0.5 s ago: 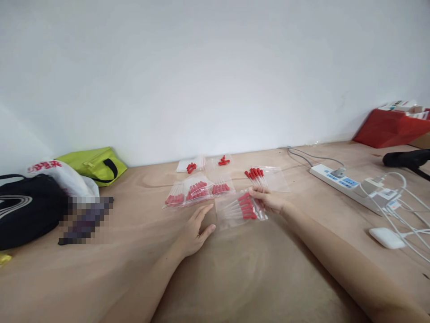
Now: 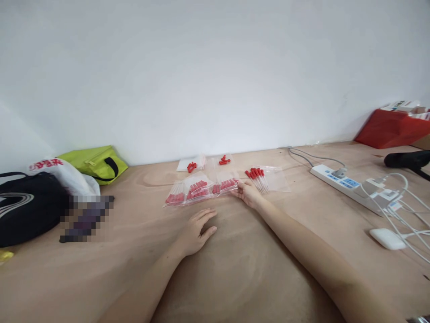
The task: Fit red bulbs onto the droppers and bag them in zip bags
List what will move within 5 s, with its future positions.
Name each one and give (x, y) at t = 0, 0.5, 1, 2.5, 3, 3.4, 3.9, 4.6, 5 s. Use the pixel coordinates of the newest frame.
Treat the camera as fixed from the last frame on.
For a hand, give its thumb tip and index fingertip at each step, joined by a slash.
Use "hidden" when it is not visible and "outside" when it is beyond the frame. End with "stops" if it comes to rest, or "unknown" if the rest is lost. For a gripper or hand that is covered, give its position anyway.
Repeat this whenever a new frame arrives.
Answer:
clear zip bag: (277, 182) (275, 181) (232, 203) (221, 221) (221, 218) (221, 218) (221, 217) (222, 215) (227, 215)
dropper with red bulb: hidden hidden hidden (262, 169) (254, 197) (255, 199) (242, 203) (231, 211) (230, 213)
right hand: (237, 181)/(235, 185) (279, 182)/(284, 184) (240, 195)/(234, 199) (265, 172)/(262, 179) (250, 195)/(253, 186) (249, 194)/(260, 184) (247, 196)/(246, 195) (234, 211)/(239, 208) (237, 211)/(241, 209)

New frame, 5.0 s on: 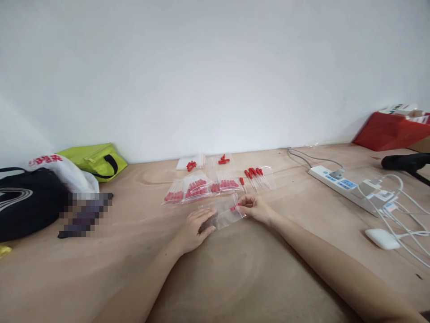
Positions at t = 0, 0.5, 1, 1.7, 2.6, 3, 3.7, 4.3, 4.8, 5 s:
dropper with red bulb: (243, 186) (243, 186) (242, 183) (259, 193) (232, 207) (227, 211) (227, 214) (228, 214) hidden hidden
dropper with red bulb: hidden hidden hidden hidden hidden hidden (252, 176) (257, 194) (251, 198) (245, 201)
left hand: (213, 227)/(217, 212) (214, 227)/(217, 218) (213, 228)/(217, 219) (212, 226)/(217, 221) (213, 225)/(217, 209) (213, 226)/(218, 212) (214, 227)/(220, 218) stops
right hand: (236, 210)/(240, 208) (248, 189)/(248, 185) (241, 182)/(242, 179) (261, 188)/(266, 183) (239, 207)/(242, 204) (237, 208)/(233, 209) (250, 181)/(248, 178) (253, 194)/(264, 182) (250, 194)/(254, 192) (247, 198)/(251, 195)

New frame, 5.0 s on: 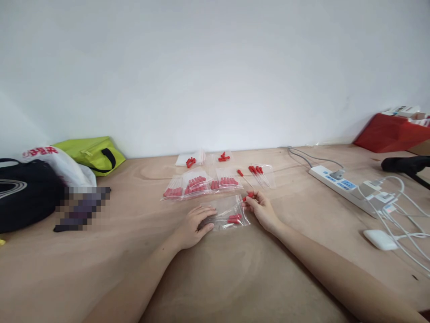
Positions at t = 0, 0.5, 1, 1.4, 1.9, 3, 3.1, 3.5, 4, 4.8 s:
dropper with red bulb: (245, 199) (232, 208) (226, 211) (225, 208) (224, 207) hidden hidden hidden hidden hidden
dropper with red bulb: (244, 178) (244, 178) (244, 173) (259, 191) (238, 204) (224, 208) (224, 207) (225, 208) (224, 207) hidden
dropper with red bulb: hidden hidden hidden hidden hidden (256, 173) (256, 173) (258, 179) (250, 195) (234, 207)
right hand: (246, 196)/(251, 193) (239, 202)/(237, 207) (243, 176)/(248, 167) (256, 188)/(267, 175) (244, 199)/(245, 197) (257, 174)/(259, 174) (256, 173)/(259, 175) (254, 182)/(260, 172) (249, 192)/(255, 186) (235, 208)/(236, 212)

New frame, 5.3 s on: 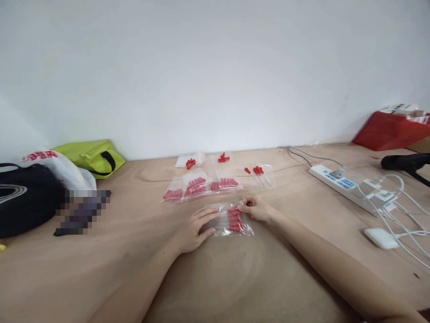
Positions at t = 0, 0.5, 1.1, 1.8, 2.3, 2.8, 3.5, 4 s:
clear zip bag: (230, 220) (241, 179) (235, 179) stops
clear zip bag: (266, 174) (266, 174) (266, 173) (272, 170) (233, 204) (220, 220) (224, 223) (223, 224)
left hand: (213, 229)/(221, 214) (213, 227)/(216, 209) (213, 228)/(217, 214) (213, 228)/(217, 215) (212, 225)/(215, 209) (215, 227)/(220, 210) (220, 238)/(224, 216) (217, 238)/(223, 213)
right hand: (236, 208)/(244, 209) (256, 174)/(256, 177) (268, 175)/(269, 176) (269, 165)/(269, 166) (247, 196)/(251, 190) (237, 215)/(243, 207) (236, 223)/(240, 219) (246, 248)/(231, 224)

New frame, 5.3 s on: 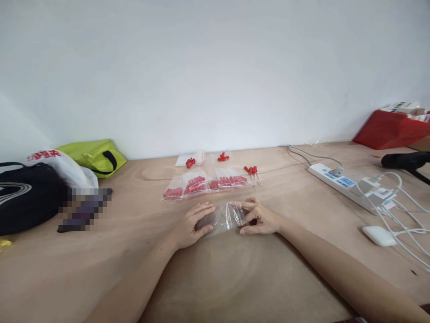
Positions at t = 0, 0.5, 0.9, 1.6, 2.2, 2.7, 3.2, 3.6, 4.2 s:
dropper with red bulb: hidden hidden (258, 172) (259, 195) (239, 207) (234, 212) (229, 216) stops
dropper with red bulb: hidden hidden hidden hidden hidden hidden hidden (256, 173) (265, 177)
right hand: (242, 236)/(238, 231) (253, 181)/(254, 180) (253, 170)/(255, 173) (263, 188)/(268, 185) (240, 208)/(247, 206) (239, 210)/(246, 209) (237, 216)/(240, 216) (253, 181)/(255, 181) (263, 173)/(265, 167)

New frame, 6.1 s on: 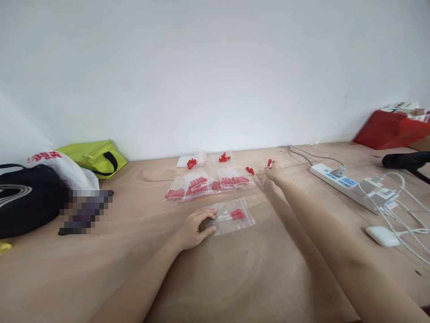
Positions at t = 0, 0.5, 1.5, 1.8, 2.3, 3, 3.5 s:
dropper with red bulb: hidden (261, 195) (233, 210) (228, 211) stops
dropper with red bulb: (255, 177) (255, 177) (255, 177) (255, 177) (261, 173) (253, 196) (252, 198)

